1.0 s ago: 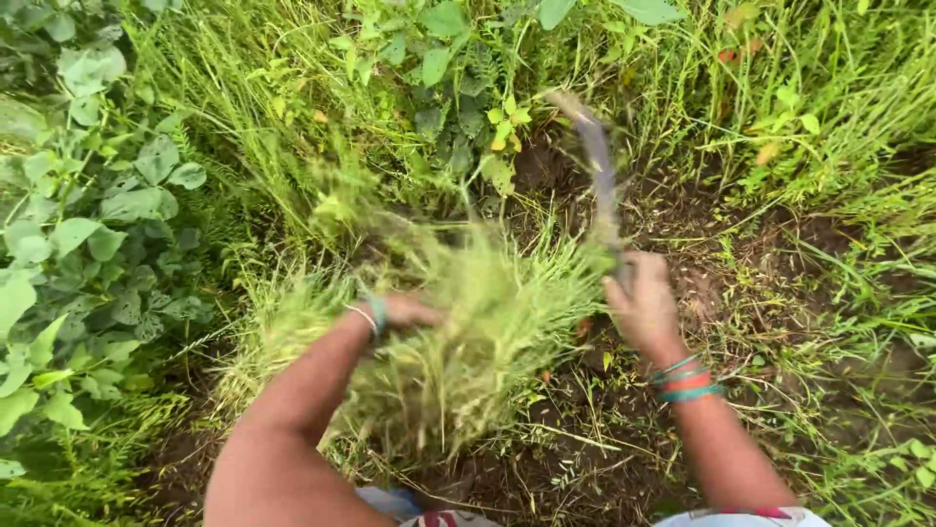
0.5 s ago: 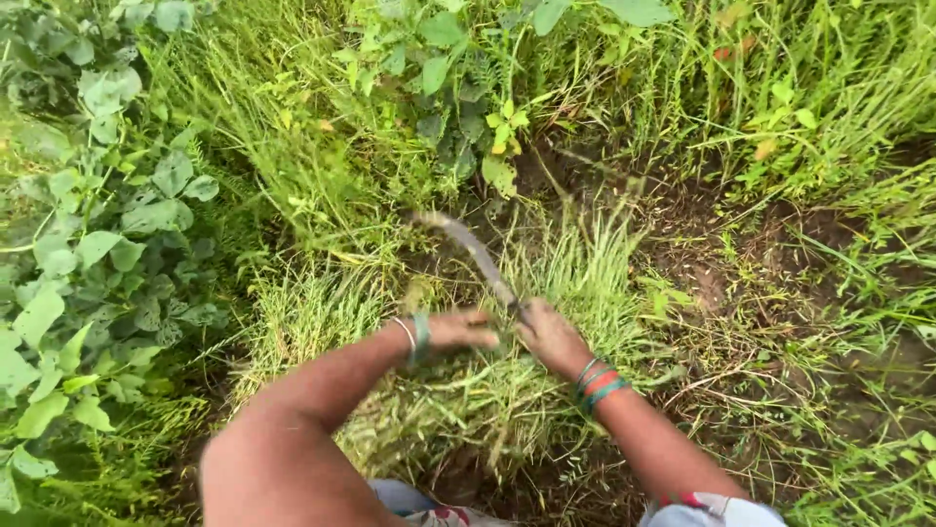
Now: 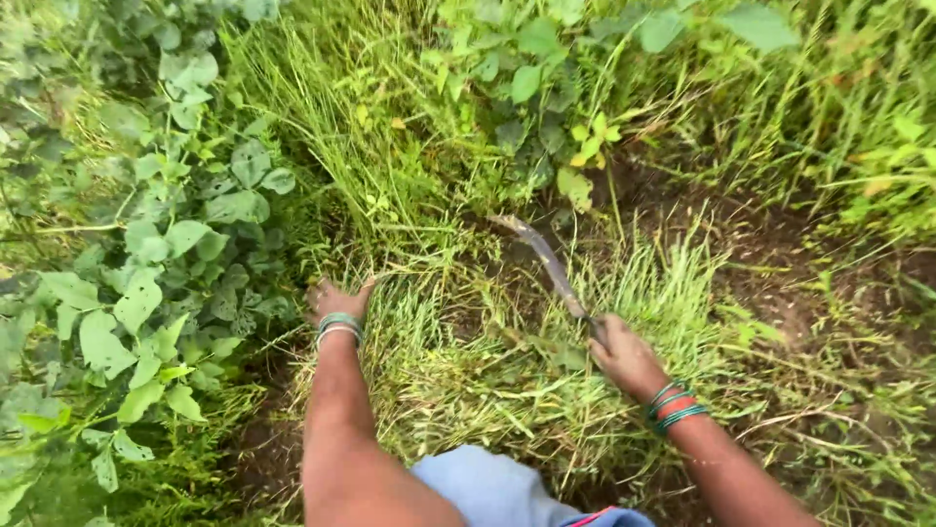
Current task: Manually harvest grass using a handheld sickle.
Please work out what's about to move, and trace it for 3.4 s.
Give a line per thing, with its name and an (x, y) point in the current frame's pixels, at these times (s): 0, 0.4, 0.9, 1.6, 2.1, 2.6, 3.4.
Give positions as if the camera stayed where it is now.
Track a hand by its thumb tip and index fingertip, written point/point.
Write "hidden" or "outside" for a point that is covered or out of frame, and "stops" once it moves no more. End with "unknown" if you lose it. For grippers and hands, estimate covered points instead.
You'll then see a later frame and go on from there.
curved metal sickle: (557, 275) (555, 282) (544, 275) (540, 267) (553, 285) (536, 296) (704, 338)
bunch of cut grass: (380, 334) (391, 333) (434, 361) (426, 383) stops
left hand: (376, 276)/(319, 270) (409, 318)/(376, 306) (507, 434)/(486, 362) (485, 435)/(478, 391) (491, 438)/(482, 398) (494, 447)/(493, 404) (543, 357)/(533, 332)
right hand: (588, 341)/(598, 321) (588, 343)/(597, 328) (580, 349)/(589, 330) (576, 348)/(578, 333) (571, 361)/(566, 337) (555, 357)/(545, 349) (734, 457)/(724, 432)

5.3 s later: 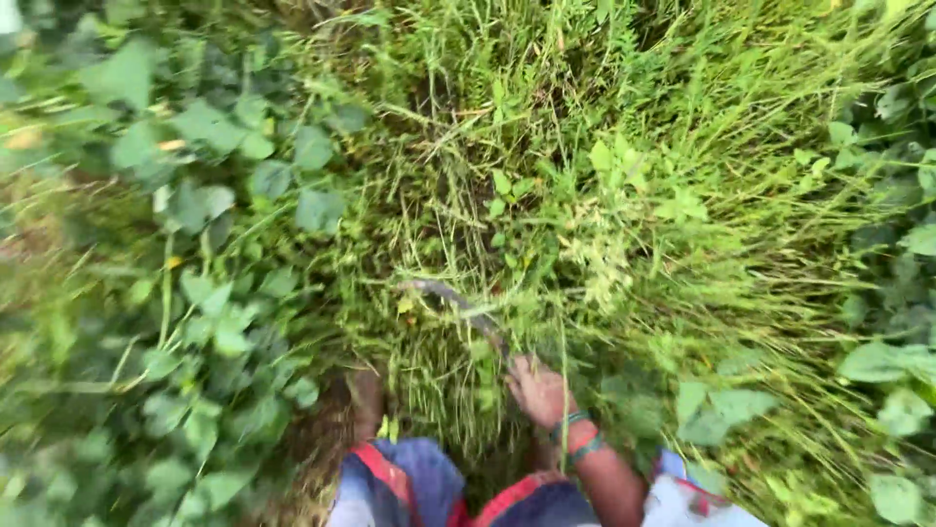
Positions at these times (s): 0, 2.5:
curved metal sickle: (471, 315) (607, 52)
left hand: outside/(432, 524) outside
right hand: (515, 377)/(520, 357) (600, 209)/(627, 184)

